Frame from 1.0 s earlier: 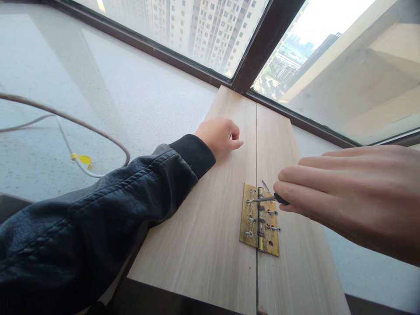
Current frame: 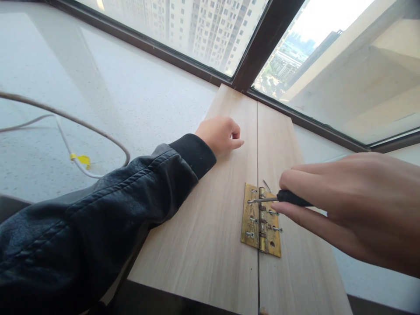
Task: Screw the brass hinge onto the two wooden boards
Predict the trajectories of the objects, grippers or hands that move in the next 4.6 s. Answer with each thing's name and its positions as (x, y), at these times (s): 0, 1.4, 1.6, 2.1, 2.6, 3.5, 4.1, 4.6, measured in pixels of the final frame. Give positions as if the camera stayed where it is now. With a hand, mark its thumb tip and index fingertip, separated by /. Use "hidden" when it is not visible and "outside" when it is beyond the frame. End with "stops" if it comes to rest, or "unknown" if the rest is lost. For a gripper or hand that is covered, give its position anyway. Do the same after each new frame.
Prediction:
black-handled screwdriver: (282, 197) (286, 199) (287, 199) (292, 198) (314, 171) (293, 171) (298, 161) (288, 159)
silver screw: (266, 186) (266, 186) (266, 186) (266, 186) (266, 186) (266, 186) (269, 189) (300, 230)
left hand: (241, 141)/(235, 143) (241, 142)/(235, 143) (241, 142)/(235, 143) (241, 142)/(235, 143) (241, 142)/(233, 145) (240, 146)/(231, 148) (268, 186)/(266, 190) (305, 235)/(298, 232)
right hand: (285, 198)/(311, 212) (286, 206)/(315, 209) (282, 207)/(300, 203) (272, 199)/(310, 210) (304, 167)/(306, 171) (288, 159)/(283, 160) (292, 147)/(288, 144) (287, 147)/(284, 143)

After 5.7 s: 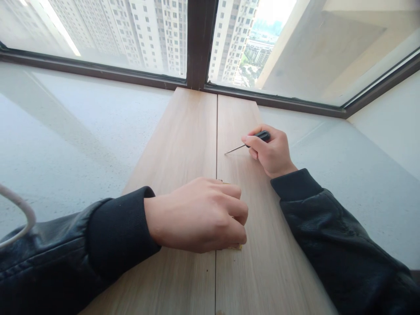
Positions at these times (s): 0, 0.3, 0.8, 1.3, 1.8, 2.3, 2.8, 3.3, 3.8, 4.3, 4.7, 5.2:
black-handled screwdriver: (249, 143) (249, 143) (249, 143) (249, 142) (248, 142) (248, 143) (247, 143) (246, 142) (242, 143) (241, 142) (241, 145) (242, 141)
left hand: (240, 241)/(229, 244) (235, 245)/(243, 247) (243, 254)/(224, 235) (241, 258)/(225, 235) (238, 245)/(229, 240) (240, 242)/(221, 239) (240, 246)/(233, 238) (245, 247)/(234, 245) (246, 245)/(234, 245) (247, 244)/(237, 243) (239, 247)/(240, 246) (238, 246)/(234, 247)

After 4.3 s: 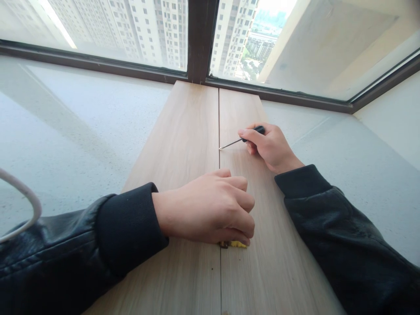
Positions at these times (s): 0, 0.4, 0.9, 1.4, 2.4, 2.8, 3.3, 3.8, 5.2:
black-handled screwdriver: (245, 137) (245, 140) (245, 137) (248, 133) (245, 133) (245, 133) (243, 134) (243, 134) (292, 176)
left hand: (252, 240)/(241, 239) (244, 243)/(245, 242) (243, 241)/(238, 243) (240, 234)/(244, 236) (245, 246)/(238, 234) (248, 240)/(227, 236) (246, 246)/(225, 230) (239, 231)/(220, 235) (242, 230)/(214, 214)
right hand: (236, 128)/(242, 138) (237, 132)/(243, 140) (237, 128)/(241, 135) (240, 122)/(242, 129) (238, 127)/(246, 133) (237, 128)/(245, 133) (237, 128)/(244, 133) (237, 128)/(244, 133) (283, 188)/(288, 177)

